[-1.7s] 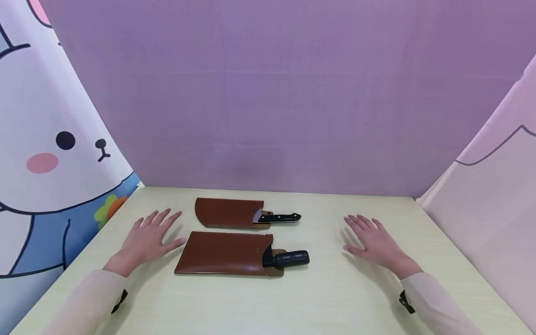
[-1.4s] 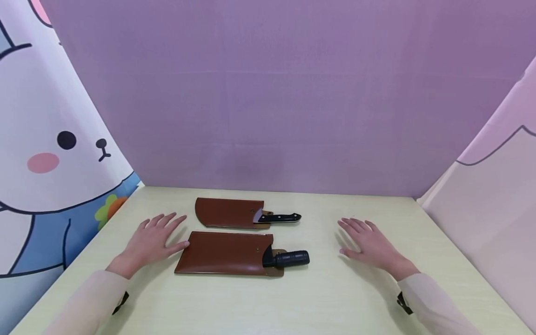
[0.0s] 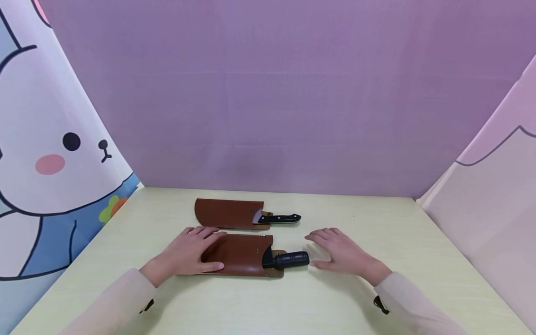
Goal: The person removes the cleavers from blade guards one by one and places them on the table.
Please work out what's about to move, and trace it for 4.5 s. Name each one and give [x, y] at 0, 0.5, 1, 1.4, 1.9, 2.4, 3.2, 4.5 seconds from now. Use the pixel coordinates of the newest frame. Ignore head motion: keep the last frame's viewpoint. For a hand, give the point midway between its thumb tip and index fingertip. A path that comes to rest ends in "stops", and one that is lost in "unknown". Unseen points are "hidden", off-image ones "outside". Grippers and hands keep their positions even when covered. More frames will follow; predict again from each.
left hand: [223, 249] [230, 254] [232, 258] [230, 258] [231, 258] [232, 258] [230, 260] [229, 255]
right hand: [307, 251] [295, 255] [288, 261] [286, 262] [286, 262] [285, 262] [284, 261] [285, 257]

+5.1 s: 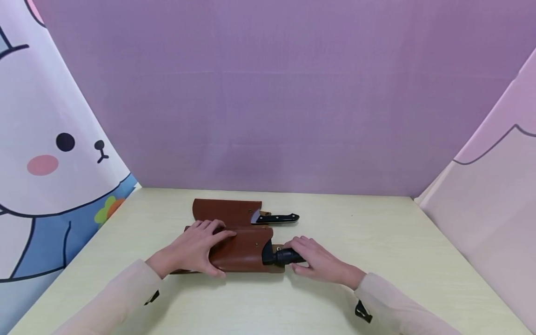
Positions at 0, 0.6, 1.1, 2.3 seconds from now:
right hand: [285, 259] [287, 258] [289, 259] [296, 260]

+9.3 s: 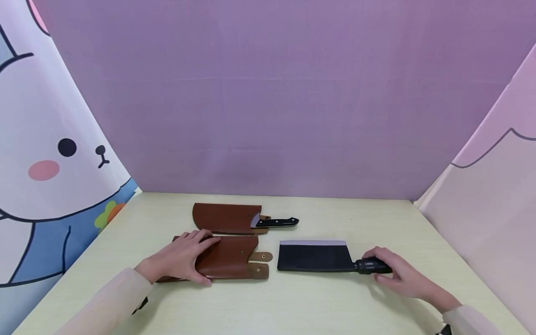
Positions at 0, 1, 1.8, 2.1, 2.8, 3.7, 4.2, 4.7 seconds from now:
left hand: [215, 260] [215, 261] [215, 262] [215, 261] [215, 256] [218, 243] [219, 235] [224, 225]
right hand: [367, 269] [367, 270] [367, 271] [366, 271] [363, 265] [338, 251] [320, 241] [303, 232]

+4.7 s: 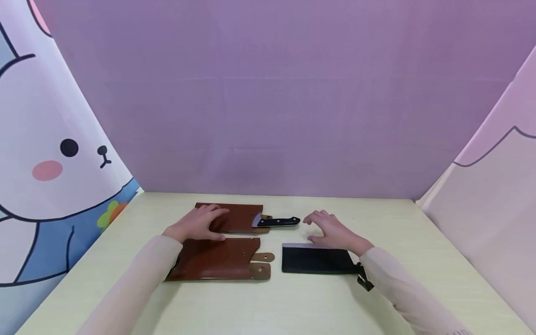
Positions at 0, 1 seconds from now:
right hand: [304, 231] [286, 221]

